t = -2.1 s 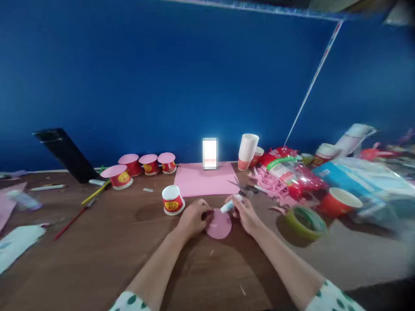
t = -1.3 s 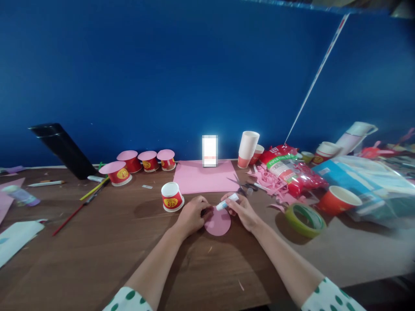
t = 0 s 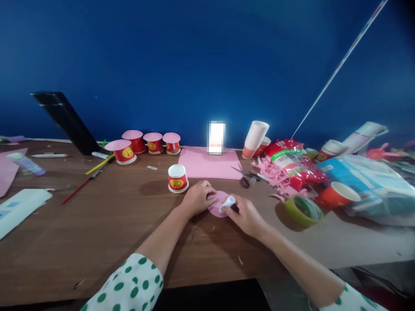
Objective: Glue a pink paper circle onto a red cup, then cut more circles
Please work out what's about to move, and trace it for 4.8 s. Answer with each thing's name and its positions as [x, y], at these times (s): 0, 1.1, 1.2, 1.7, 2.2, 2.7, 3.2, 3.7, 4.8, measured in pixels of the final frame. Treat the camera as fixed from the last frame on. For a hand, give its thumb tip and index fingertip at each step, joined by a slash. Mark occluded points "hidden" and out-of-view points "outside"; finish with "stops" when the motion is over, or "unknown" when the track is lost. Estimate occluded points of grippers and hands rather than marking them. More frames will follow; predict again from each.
right hand: [226, 207]/[225, 206] [221, 208]/[221, 204] [219, 210]/[220, 206] [218, 210]/[218, 207] [218, 212]/[217, 209] [222, 207]/[220, 205] [221, 211]/[223, 212] [225, 203]/[222, 204] [225, 202]/[220, 199]

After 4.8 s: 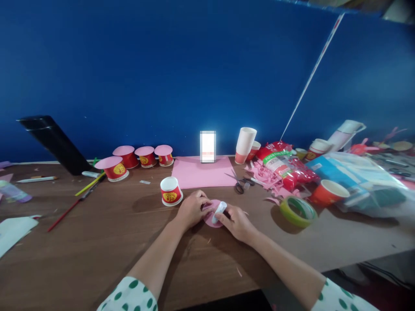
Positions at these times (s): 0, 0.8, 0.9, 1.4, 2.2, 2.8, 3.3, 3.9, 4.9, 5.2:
pink paper circle: [213, 213] [213, 213] [213, 213] [214, 213] [214, 214] [215, 212] [215, 211] [212, 208] [214, 193] [214, 192]
white glue stick: [219, 211] [219, 213] [220, 212] [222, 211] [222, 210] [249, 192] [257, 190] [261, 194] stops
left hand: [213, 207]/[213, 204] [213, 209]/[213, 204] [213, 209]/[213, 204] [213, 208]/[213, 204] [213, 208]/[214, 204] [211, 207]/[215, 199] [210, 205]/[211, 198] [208, 202]/[210, 198] [212, 197]/[210, 198] [213, 197]/[210, 194]
right hand: [219, 212]/[214, 209] [216, 219]/[216, 217] [218, 218]/[219, 218] [219, 215]/[217, 214] [219, 213]/[217, 213] [250, 196]/[248, 187] [257, 192]/[259, 190] [219, 205]/[220, 196] [221, 194]/[222, 185] [219, 196]/[220, 187]

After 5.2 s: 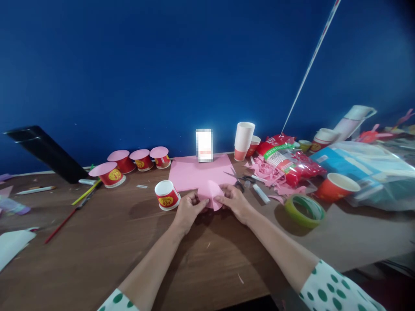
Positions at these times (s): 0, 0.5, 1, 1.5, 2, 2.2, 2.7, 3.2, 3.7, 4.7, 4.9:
left hand: [210, 200]/[207, 196] [208, 198]/[206, 195] [210, 197]/[208, 198] [211, 196]/[209, 196] [212, 196]/[209, 195] [211, 196]/[209, 195] [213, 198]/[209, 194] [210, 198]/[207, 190] [209, 197]/[202, 183] stops
right hand: [216, 198]/[218, 188] [217, 201]/[216, 195] [217, 196]/[220, 195] [216, 194]/[220, 194] [217, 194]/[220, 194] [217, 194]/[220, 194] [216, 194]/[219, 194] [213, 200]/[213, 190] [212, 204]/[213, 191] stops

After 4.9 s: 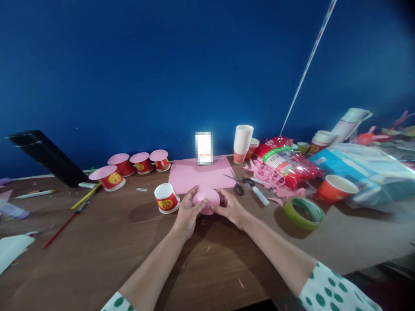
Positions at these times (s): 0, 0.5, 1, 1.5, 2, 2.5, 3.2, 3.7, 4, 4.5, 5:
pink paper circle: [207, 200] [208, 198] [206, 196] [207, 203] [207, 201] [210, 207] [210, 212] [210, 216] [209, 210] [205, 208] [205, 209]
left hand: [207, 199]/[199, 186] [210, 201]/[201, 185] [211, 202]/[202, 185] [203, 195]/[201, 186] [206, 200]/[203, 188] [210, 203]/[208, 192] [210, 202]/[205, 190] [210, 202]/[204, 187] [211, 202]/[206, 192] [205, 200]/[202, 192] [204, 200]/[203, 192]
right hand: [210, 209]/[211, 194] [213, 203]/[215, 192] [213, 204]/[214, 192] [214, 205]/[211, 201] [218, 198]/[218, 189] [216, 202]/[218, 189] [214, 204]/[214, 192] [215, 203]/[214, 191] [216, 198]/[214, 188] [243, 186]/[243, 179] [246, 186]/[244, 182]

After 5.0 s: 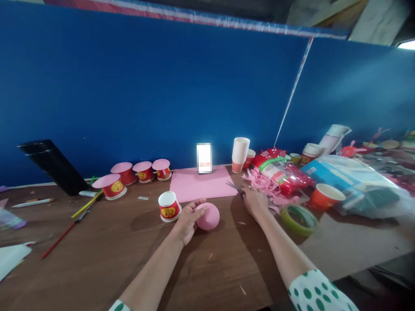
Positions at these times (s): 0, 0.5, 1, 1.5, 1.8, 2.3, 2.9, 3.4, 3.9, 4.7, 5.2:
black-handled scissors: [239, 190] [238, 191] [232, 182] [229, 191] [224, 193] [222, 198] [230, 209] [228, 214] stops
left hand: [207, 207]/[205, 200] [210, 212]/[207, 201] [208, 211]/[207, 202] [205, 206]/[204, 199] [207, 204]/[205, 199] [212, 208]/[210, 202] [211, 210]/[209, 203] stops
right hand: [245, 194]/[243, 190] [247, 193]/[245, 193] [237, 190]/[234, 189] [225, 199]/[226, 192] [221, 202]/[220, 195] [221, 214]/[218, 202] [227, 220]/[223, 215] [230, 227]/[223, 226] stops

